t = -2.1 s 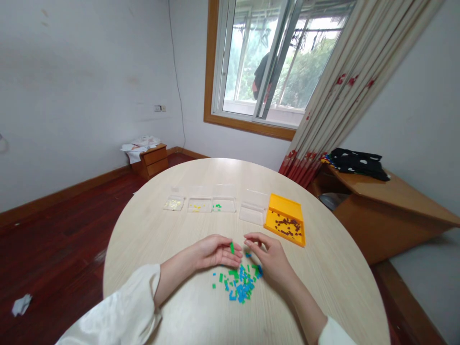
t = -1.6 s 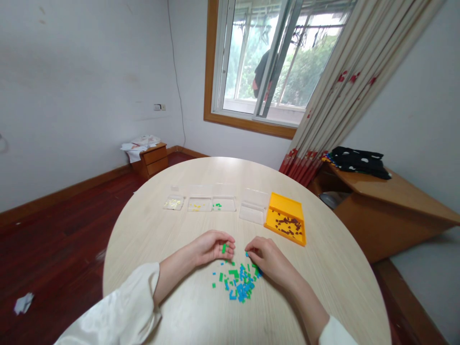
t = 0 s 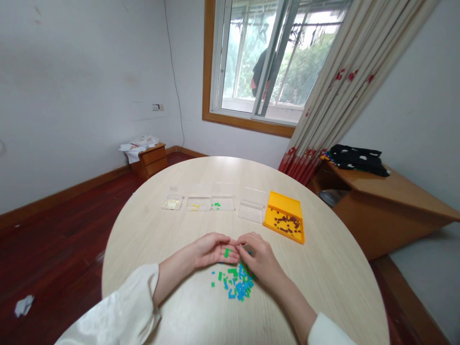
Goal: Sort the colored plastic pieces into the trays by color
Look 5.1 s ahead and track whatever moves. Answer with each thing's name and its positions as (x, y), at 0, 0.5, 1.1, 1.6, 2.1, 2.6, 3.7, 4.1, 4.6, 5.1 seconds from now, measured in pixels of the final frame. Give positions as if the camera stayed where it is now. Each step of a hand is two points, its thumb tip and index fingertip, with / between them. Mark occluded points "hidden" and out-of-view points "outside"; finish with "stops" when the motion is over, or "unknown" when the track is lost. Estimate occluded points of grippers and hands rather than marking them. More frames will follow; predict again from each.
handful of green plastic pieces: (227, 253) (226, 250) (224, 248) (226, 249) hidden hidden (222, 204) stops
right hand: (238, 245)/(235, 249) (242, 246)/(239, 248) (255, 262)/(250, 265) (240, 242)/(235, 238) (248, 238)/(242, 236) (249, 241)/(244, 241) (234, 243)/(229, 245) (233, 256)/(233, 258) (232, 261)/(233, 264) (234, 246)/(232, 247)

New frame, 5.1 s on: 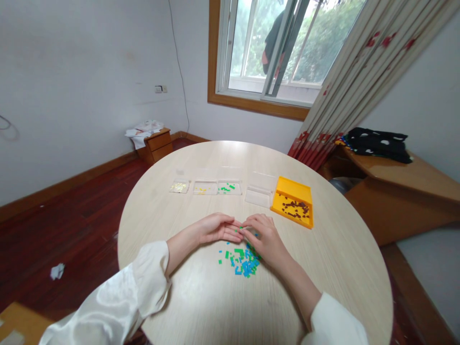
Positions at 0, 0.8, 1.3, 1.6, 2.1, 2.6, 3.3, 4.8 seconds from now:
handful of green plastic pieces: hidden hidden hidden hidden hidden (226, 225) (225, 208) (229, 190)
left hand: (235, 221)/(242, 227) (227, 224)/(229, 221) (233, 229)/(239, 234) (237, 222)/(238, 228) (231, 213)/(227, 219) (227, 207)/(237, 218) (218, 193)/(233, 200) (233, 237)/(231, 236)
right hand: (241, 228)/(239, 229) (259, 249)/(247, 247) (256, 247)/(250, 251) (253, 241)/(251, 245) (248, 233)/(245, 234) (251, 245)/(248, 250) (251, 226)/(245, 222) (239, 243)/(237, 246)

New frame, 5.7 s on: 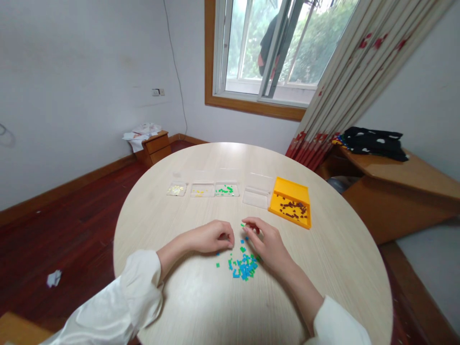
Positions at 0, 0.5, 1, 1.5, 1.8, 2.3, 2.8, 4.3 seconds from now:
handful of green plastic pieces: hidden (235, 231) (227, 224) (230, 231) (226, 228) (230, 226) (219, 225) (219, 224)
left hand: (230, 246)/(232, 249) (235, 226)/(241, 228) (230, 220)/(231, 219) (231, 224)/(238, 227) (229, 223)/(234, 224) (231, 225)/(233, 220) (228, 220)/(225, 219) (226, 219)/(221, 218)
right hand: (245, 228)/(241, 224) (242, 230)/(239, 226) (243, 250)/(243, 252) (240, 234)/(237, 232) (248, 231)/(244, 232) (245, 245)/(242, 249) (243, 257)/(240, 261) (258, 255)/(248, 257)

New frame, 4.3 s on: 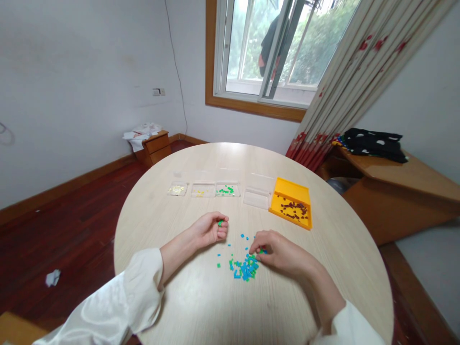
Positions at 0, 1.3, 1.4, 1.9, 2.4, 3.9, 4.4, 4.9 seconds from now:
handful of green plastic pieces: (220, 224) (226, 232) (225, 231) (225, 231) (230, 237) (231, 240) (215, 193) (226, 191)
left hand: (226, 219)/(221, 219) (231, 223)/(235, 227) (231, 223)/(234, 225) (231, 223)/(233, 226) (234, 226)/(243, 234) (237, 228)/(244, 237) (217, 183)/(217, 183) (220, 173)/(224, 175)
right hand: (259, 255)/(249, 258) (255, 240)/(253, 240) (258, 250)/(254, 246) (260, 253)/(254, 256) (249, 236)/(246, 236) (252, 230)/(246, 224) (251, 230)/(246, 231) (251, 233)/(247, 235)

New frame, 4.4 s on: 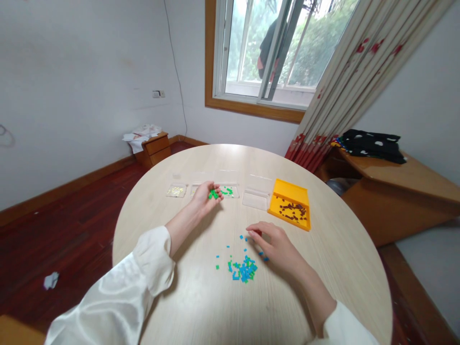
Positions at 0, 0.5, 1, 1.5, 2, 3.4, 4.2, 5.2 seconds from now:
clear plastic box with hinged lid: (257, 194) (257, 194) (257, 194) (257, 194) (257, 194) (237, 216) stops
handful of green plastic pieces: (213, 195) (223, 192) stops
left hand: (215, 185)/(215, 185) (219, 174)/(222, 177) (231, 220)/(234, 221) (227, 248)/(233, 249) (230, 236)/(233, 243) (230, 221)/(230, 219) (234, 232)/(234, 231) (246, 251)/(246, 255)
right hand: (250, 232)/(245, 233) (250, 235)/(245, 237) (250, 247)/(244, 249) (245, 241)/(235, 240) (250, 221)/(245, 223) (250, 231)/(250, 233) (250, 219)/(244, 213) (269, 251)/(264, 255)

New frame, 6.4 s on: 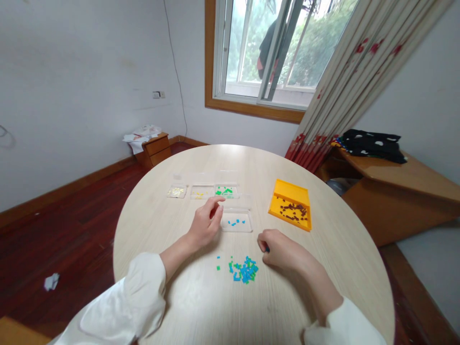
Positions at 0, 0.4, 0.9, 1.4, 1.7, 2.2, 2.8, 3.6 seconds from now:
small blue plastic pieces: (267, 249) (259, 251) (247, 232) hidden hidden hidden hidden hidden
left hand: (221, 207)/(226, 202) (223, 210)/(227, 204) (224, 211)/(229, 206) (240, 249)/(242, 250) (240, 264)/(244, 265) (232, 254)/(240, 257) (233, 263)/(236, 261) (231, 253)/(236, 258)
right hand: (272, 255)/(266, 255) (267, 255)/(260, 253) (255, 227)/(255, 227) (263, 257)/(257, 258) (258, 250)/(255, 257) (250, 238)/(247, 244) (250, 239)/(245, 244) (251, 219)/(245, 210)

